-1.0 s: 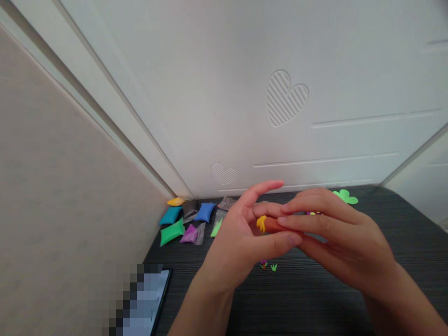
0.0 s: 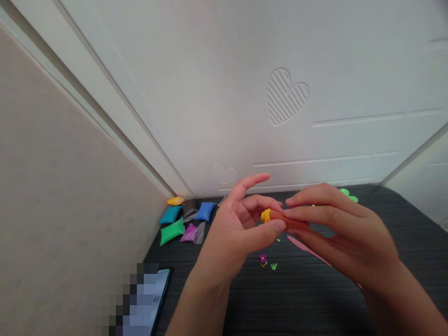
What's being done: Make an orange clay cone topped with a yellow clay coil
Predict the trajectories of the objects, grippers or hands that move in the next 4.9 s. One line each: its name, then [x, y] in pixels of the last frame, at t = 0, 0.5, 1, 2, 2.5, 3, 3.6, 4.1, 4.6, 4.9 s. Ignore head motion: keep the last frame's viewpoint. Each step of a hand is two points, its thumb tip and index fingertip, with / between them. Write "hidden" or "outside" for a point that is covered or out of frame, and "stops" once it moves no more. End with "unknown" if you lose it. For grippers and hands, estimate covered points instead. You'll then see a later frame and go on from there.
orange clay cone with yellow coil: [279, 217] [277, 218] [276, 218] [273, 219] [272, 221] [283, 200] [287, 201] [284, 204] [277, 195] [279, 192]
left hand: [286, 224]/[269, 177] [288, 228]/[271, 178] [291, 229]/[273, 178] [295, 233]/[277, 179] [300, 234]/[279, 180] [287, 211]/[267, 171] [289, 215]/[267, 171] [286, 211]/[264, 173] [278, 199]/[249, 167] [279, 199]/[255, 170]
right hand: [292, 228]/[284, 218] [290, 228]/[284, 218] [290, 229]/[281, 217] [288, 230]/[278, 217] [288, 231]/[275, 219] [297, 213]/[291, 200] [292, 216]/[287, 197] [288, 213]/[283, 196] [283, 207]/[282, 191] [285, 206]/[286, 193]

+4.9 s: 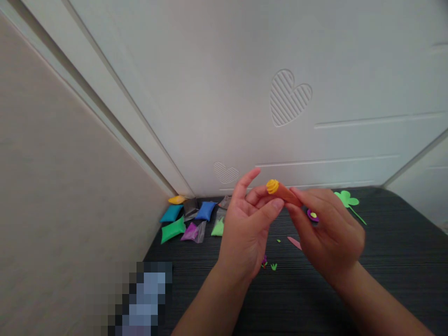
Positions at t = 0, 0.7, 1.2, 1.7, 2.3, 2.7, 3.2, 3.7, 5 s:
orange clay cone with yellow coil: [282, 192] [276, 187] [247, 178] [247, 179] [254, 183] [269, 205] [296, 213] [302, 207] [289, 195]
left hand: [282, 199]/[258, 170] [271, 189]/[275, 177] [244, 181]/[245, 178] [245, 182]/[246, 175] [250, 185]/[245, 176] [261, 204]/[252, 188] [283, 214]/[273, 199] [290, 214]/[288, 197] [291, 203]/[291, 190]
right hand: [288, 207]/[289, 193] [278, 207]/[282, 196] [294, 196]/[292, 185] [298, 194]/[291, 186] [296, 194]/[290, 187] [297, 195]/[291, 188] [291, 229]/[292, 199] [297, 219]/[295, 197] [294, 209]/[293, 192]

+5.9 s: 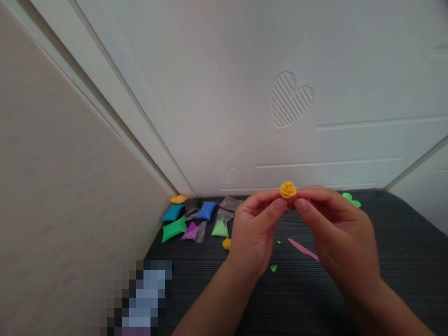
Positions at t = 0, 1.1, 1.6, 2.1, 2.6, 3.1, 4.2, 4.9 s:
orange clay cone with yellow coil: [289, 195] [291, 195] [289, 194] [281, 190] [278, 197] [281, 198] [272, 202] [281, 200]
left hand: [287, 200]/[284, 192] [285, 201]/[285, 193] [284, 198]/[282, 191] [277, 194]/[276, 188] [280, 197]/[267, 179] [282, 198]/[269, 180] [281, 205]/[267, 184] [285, 202]/[272, 178]
right hand: [295, 204]/[294, 196] [297, 203]/[291, 199] [295, 203]/[288, 197] [290, 204]/[288, 195] [289, 208]/[288, 192] [288, 208]/[284, 196] unknown

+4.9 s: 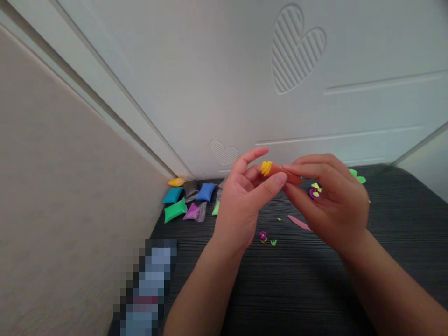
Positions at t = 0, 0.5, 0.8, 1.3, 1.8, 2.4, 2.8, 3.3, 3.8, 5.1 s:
orange clay cone with yellow coil: [280, 173] [281, 178] [281, 179] [287, 179] [291, 177] stops
left hand: [285, 175]/[270, 149] [289, 185]/[270, 147] [293, 189]/[270, 145] [296, 199]/[258, 134] [296, 195]/[268, 140] [290, 186]/[262, 139] [292, 188]/[267, 144] [298, 193]/[275, 149] [293, 189]/[273, 147] [293, 191]/[270, 146]
right hand: [285, 181]/[282, 170] [286, 189]/[288, 177] [286, 192]/[286, 176] [301, 199]/[307, 176] [300, 194]/[305, 180] [303, 191]/[308, 179] [303, 192]/[305, 178] [305, 191]/[307, 178] [302, 196]/[308, 181] [304, 195]/[317, 170]

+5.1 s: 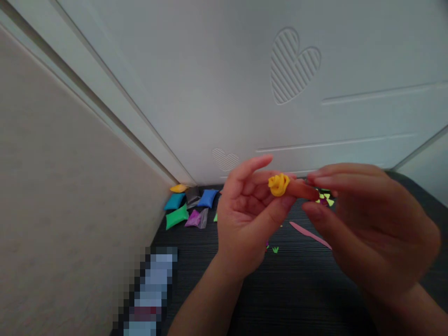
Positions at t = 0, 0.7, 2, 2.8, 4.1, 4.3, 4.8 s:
orange clay cone with yellow coil: [293, 188] [290, 193] [277, 199] [274, 203] [285, 195] stops
left hand: [294, 201]/[271, 160] [298, 208]/[269, 154] [296, 212]/[269, 155] [301, 215]/[266, 150] [296, 208]/[262, 145] [291, 205]/[260, 145] [291, 202]/[261, 147]
right hand: [305, 204]/[316, 183] [294, 202]/[295, 187] [288, 209]/[281, 199] [287, 213]/[279, 202] [292, 207]/[288, 192] stops

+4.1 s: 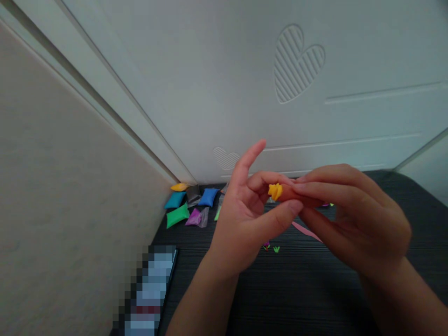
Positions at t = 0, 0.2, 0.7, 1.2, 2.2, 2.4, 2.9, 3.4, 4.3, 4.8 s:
orange clay cone with yellow coil: [289, 193] [290, 193] [288, 193] [285, 195] [280, 198] [280, 198] [279, 198] [277, 200] [276, 201] [285, 194]
left hand: [302, 206]/[266, 142] [296, 203]/[265, 143] [295, 200]/[265, 145] [295, 202]/[267, 148] [300, 206]/[270, 150] [302, 208]/[270, 150] [303, 208]/[272, 150] [307, 209]/[275, 151] [311, 212]/[278, 153] [303, 207]/[266, 144]
right hand: [296, 206]/[293, 190] [296, 207]/[294, 190] [295, 205]/[293, 190] [293, 207]/[290, 192] [292, 210]/[284, 196] [291, 208]/[284, 196] [291, 207]/[283, 195] [289, 208]/[281, 198] [288, 208]/[280, 198] [294, 205]/[290, 190]

